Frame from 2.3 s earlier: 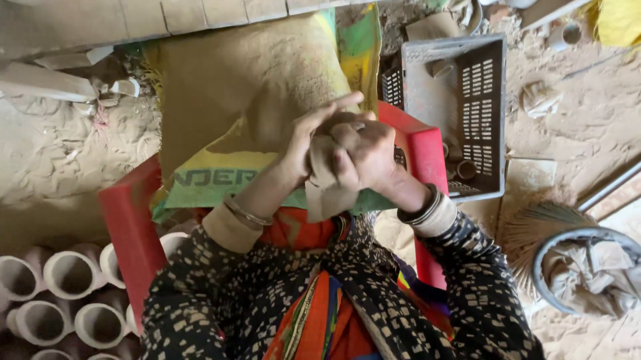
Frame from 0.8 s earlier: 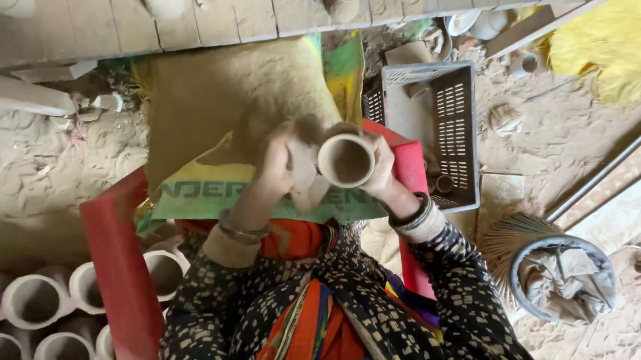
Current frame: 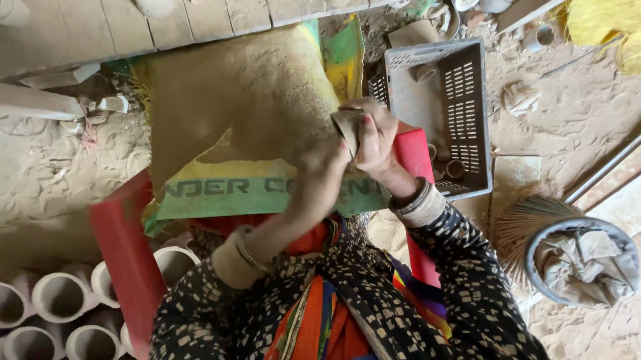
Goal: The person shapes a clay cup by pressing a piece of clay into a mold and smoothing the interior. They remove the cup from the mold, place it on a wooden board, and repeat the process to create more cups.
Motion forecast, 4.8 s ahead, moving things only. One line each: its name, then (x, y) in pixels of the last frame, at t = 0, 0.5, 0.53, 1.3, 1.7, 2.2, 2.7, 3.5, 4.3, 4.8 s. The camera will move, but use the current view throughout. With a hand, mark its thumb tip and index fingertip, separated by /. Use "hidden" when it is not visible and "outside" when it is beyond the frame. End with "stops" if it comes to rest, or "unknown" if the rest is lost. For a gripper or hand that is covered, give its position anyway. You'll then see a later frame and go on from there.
small ribbed clay cup: (351, 130) (345, 117) (346, 120) (354, 120) (354, 130) (341, 138) (324, 136) (338, 146) (343, 148) (341, 152)
worn dusty sandpaper piece: (335, 150) (339, 137) (348, 143) (303, 130) (329, 98) (291, 125) (297, 134) (318, 149) (343, 183) (326, 154)
left hand: (355, 158)/(356, 145) (351, 151)/(352, 142) (352, 153)/(351, 135) (302, 123)/(306, 110) (343, 129)/(348, 112) (339, 163)/(342, 145) (332, 162)/(327, 152) (343, 152)/(342, 150) (346, 153)/(347, 154) (342, 156)/(343, 147)
right hand: (361, 115)/(343, 107) (362, 106)/(341, 104) (364, 109)/(343, 106) (376, 85)/(349, 90) (366, 96)/(331, 107) (353, 111)/(331, 121) (333, 107)/(316, 120) (345, 120)/(334, 124) (346, 126)/(330, 118) (345, 120)/(330, 114)

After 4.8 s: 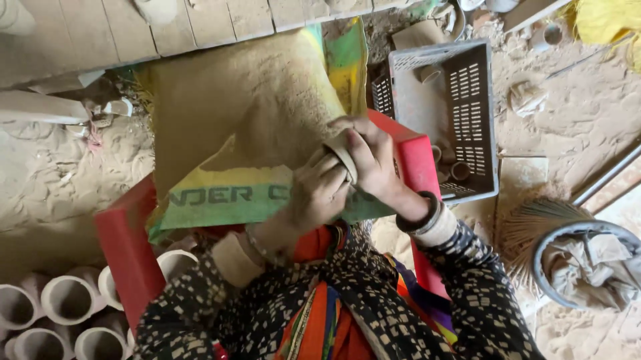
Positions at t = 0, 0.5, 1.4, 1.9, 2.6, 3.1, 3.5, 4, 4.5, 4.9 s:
small ribbed clay cup: (344, 157) (335, 147) (366, 133) (376, 136) (380, 93) (353, 132) (351, 129) (337, 124) (343, 127) (347, 134)
worn dusty sandpaper piece: (329, 158) (321, 147) (286, 155) (286, 152) (245, 122) (250, 134) (274, 143) (294, 147) (259, 140) (300, 152)
left hand: (344, 160)/(345, 151) (340, 154)/(340, 153) (276, 136)/(276, 123) (282, 144)/(281, 119) (224, 127)/(249, 104) (223, 137)/(243, 112) (240, 141)/(262, 126) (286, 150)/(307, 138) (246, 150)/(265, 146) (306, 163)/(308, 150)
right hand: (347, 125)/(332, 118) (340, 116)/(328, 125) (372, 91)/(343, 122) (373, 92)/(348, 141) (340, 139)/(332, 113) (374, 104)/(339, 108) (375, 101)/(342, 107) (369, 103)/(337, 100) (369, 106)/(335, 98) (363, 102)/(343, 109)

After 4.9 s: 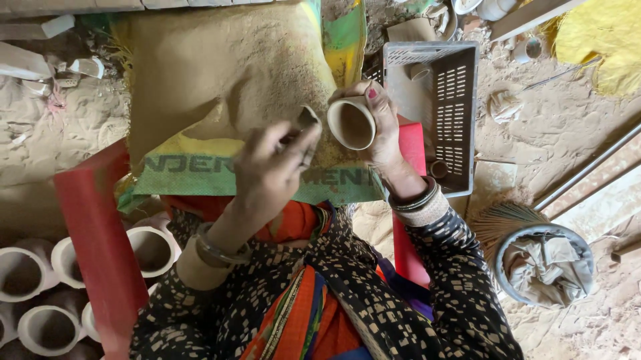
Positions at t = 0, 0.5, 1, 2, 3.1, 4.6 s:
small ribbed clay cup: (352, 123) (348, 129) (342, 121) (357, 123) (367, 120) (358, 129)
worn dusty sandpaper piece: (303, 133) (307, 144) (289, 123) (311, 130) (325, 145) (348, 145)
left hand: (308, 146)/(312, 132) (343, 158)/(344, 145) (333, 148)/(333, 129) (328, 149)/(334, 127) (323, 159)/(329, 152) (344, 161)/(358, 146)
right hand: (374, 91)/(350, 97) (361, 106)/(348, 106) (355, 100)/(339, 102) (384, 86)/(350, 93) (399, 95)/(363, 98) (382, 116)/(355, 102)

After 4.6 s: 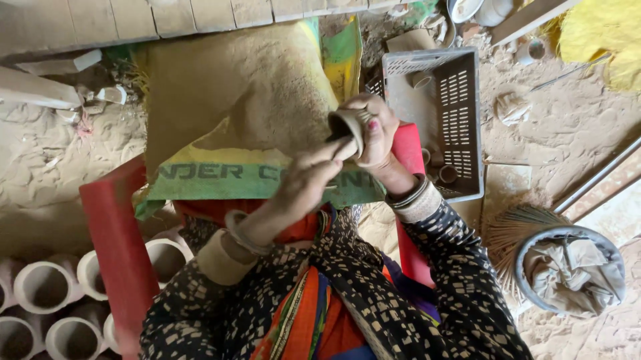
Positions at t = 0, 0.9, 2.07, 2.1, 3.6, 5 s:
small ribbed clay cup: (350, 132) (332, 127) (341, 141) (338, 135) (364, 81) (372, 126)
worn dusty sandpaper piece: (343, 149) (322, 142) (279, 147) (276, 142) (253, 114) (272, 136)
left hand: (340, 164)/(353, 149) (324, 163)/(333, 151) (331, 154)/(328, 153) (330, 152)/(327, 152) (243, 115)/(263, 95) (256, 141)/(275, 127)
right hand: (369, 117)/(345, 107) (338, 128)/(326, 113) (350, 109)/(331, 137) (351, 109)/(331, 138) (346, 118)/(360, 76) (390, 87)/(350, 114)

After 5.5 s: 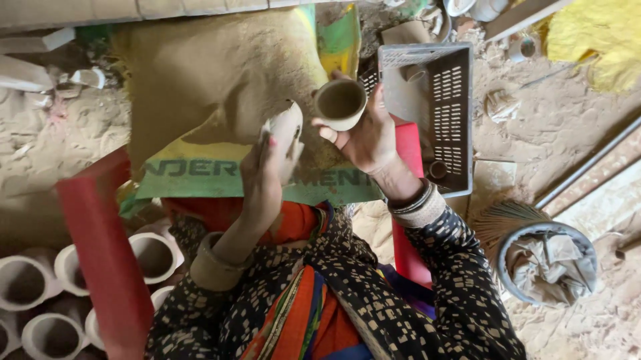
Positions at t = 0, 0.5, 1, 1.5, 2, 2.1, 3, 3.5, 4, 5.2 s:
small ribbed clay cup: (340, 104) (305, 106) (327, 102) (294, 145) (298, 134) (295, 137) (304, 144) (297, 146) (275, 159) (355, 112)
worn dusty sandpaper piece: (283, 133) (286, 139) (260, 141) (250, 130) (251, 132) (265, 126) (280, 131) (269, 126) (285, 160) (181, 117)
left hand: (271, 141)/(285, 129) (273, 131)/(287, 113) (245, 149)/(259, 121) (235, 154)/(263, 120) (246, 153)/(249, 131) (260, 150)/(266, 125) (290, 142)/(284, 108) (264, 143)/(281, 99) (267, 124)/(302, 124) (140, 98)/(183, 81)
right hand: (376, 87)/(329, 78) (340, 106)/(314, 95) (353, 103)/(335, 85) (327, 162)/(317, 141) (325, 158)/(317, 136) (321, 160)/(314, 136) (323, 153)/(316, 157) (310, 162)/(305, 148) (305, 181)/(297, 165) (379, 126)/(365, 103)

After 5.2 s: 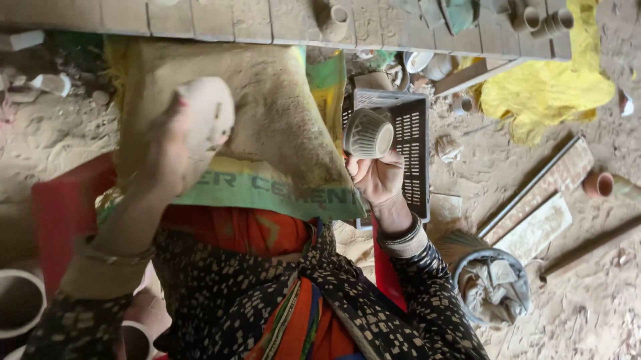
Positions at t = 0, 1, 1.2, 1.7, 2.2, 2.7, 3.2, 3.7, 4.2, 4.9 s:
small ribbed clay cup: (368, 134) (234, 182) (245, 182) (250, 181) (201, 175) outside outside outside stops
worn dusty sandpaper piece: (205, 120) (213, 154) (220, 154) (175, 191) (161, 179) outside outside outside (108, 46) (128, 72)
left hand: (173, 96)/(210, 85) (193, 170)/(220, 158) (201, 182)/(214, 165) (142, 157)/(184, 176) (175, 165)/(174, 162) outside outside outside (84, 8)/outside (138, 71)/(141, 72)
right hand: (384, 149)/(373, 127) (250, 199)/(255, 154) (234, 211)/(256, 155) (246, 207)/(268, 151) (219, 197)/(202, 154) (236, 161)/(238, 136) (240, 153)/(243, 136) (238, 148)/(240, 131) (243, 108)/(254, 80) outside

